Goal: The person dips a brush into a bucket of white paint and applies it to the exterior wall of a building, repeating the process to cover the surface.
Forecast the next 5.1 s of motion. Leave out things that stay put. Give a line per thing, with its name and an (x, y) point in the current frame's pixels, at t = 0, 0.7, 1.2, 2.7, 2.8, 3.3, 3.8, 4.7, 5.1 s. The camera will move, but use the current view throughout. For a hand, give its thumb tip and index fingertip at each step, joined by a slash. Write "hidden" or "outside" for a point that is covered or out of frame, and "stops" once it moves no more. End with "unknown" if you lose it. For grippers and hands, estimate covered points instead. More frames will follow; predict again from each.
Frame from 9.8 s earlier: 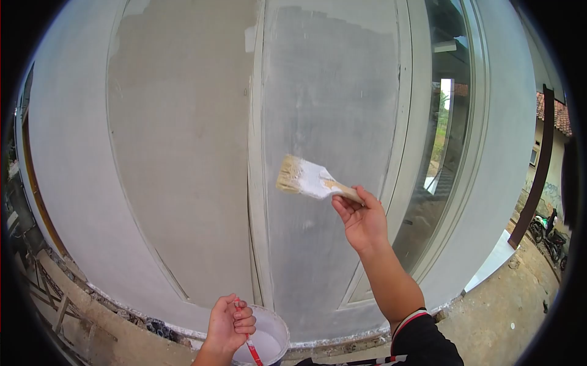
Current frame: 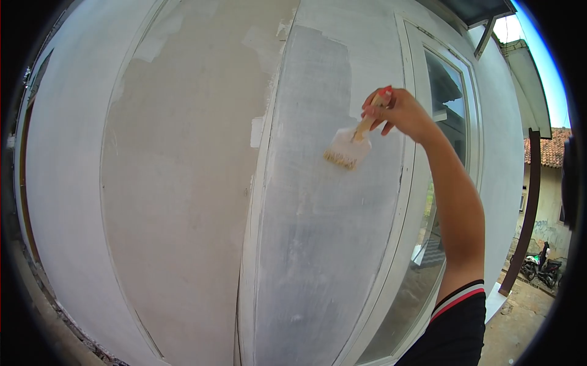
wide paintbrush with red-tipped wooden handle: hidden hidden (326, 308) (287, 330) (284, 353) (289, 364) (288, 365) outside outside

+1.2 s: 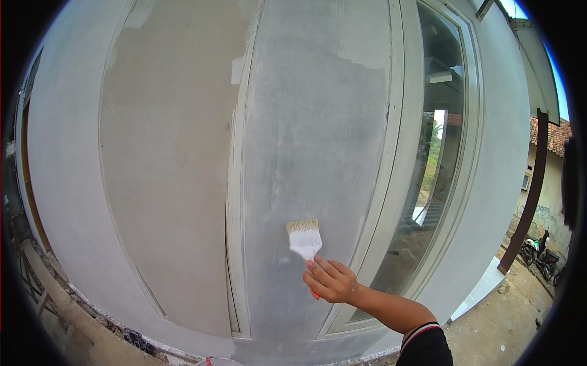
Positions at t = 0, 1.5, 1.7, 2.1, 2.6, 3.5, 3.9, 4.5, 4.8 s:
white paint bucket with red handle: (218, 362) outside outside outside outside outside outside outside outside
wide paintbrush with red-tipped wooden handle: (306, 244) (273, 272) (272, 299) (276, 311) (278, 315) (280, 319) (274, 348) (273, 222) (273, 63)
left hand: (209, 365)/outside outside outside outside outside (175, 356)/(183, 360) (175, 356)/(181, 360) (156, 360)/(155, 365) (146, 362)/outside
right hand: (313, 274)/(312, 274) (269, 299)/(268, 298) (270, 324)/(268, 320) (279, 319)/(280, 314) (329, 64)/(333, 63) (278, 334)/(276, 334) (273, 361)/(271, 357) (285, 223)/(284, 213) (274, 53)/(283, 46)

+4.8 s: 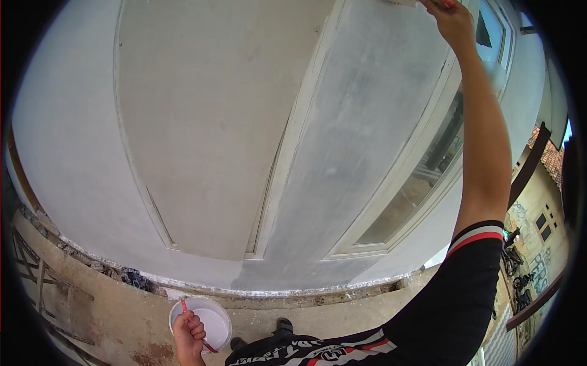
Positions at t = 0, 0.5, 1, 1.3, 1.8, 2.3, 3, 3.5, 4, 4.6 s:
white paint bucket with red handle: (204, 325) (216, 328) (230, 319) (224, 327) (214, 334) (211, 318) (236, 319) (245, 321) (250, 327) (248, 330)
wide paintbrush with red-tipped wooden handle: (411, 3) (334, 154) (290, 259) (316, 234) (438, 33) (260, 307) hidden hidden hidden hidden
left hand: (187, 312)/(189, 319) (190, 316)/(195, 322) (200, 316)/(206, 319) (200, 318)/(202, 322) (197, 315)/(198, 322) (202, 303)/(201, 311) (231, 303)/(236, 313) (240, 304)/(246, 312) (243, 306)/(248, 315) (241, 308)/(248, 317)
right hand: outside (324, 182)/(326, 180) (292, 277)/(289, 273) (320, 243)/(318, 240) (447, 37)/(452, 33) (277, 308)/(273, 301) (239, 316)/(238, 312) (240, 314)/(242, 313) (242, 320)/(241, 315) (243, 316)/(237, 314)

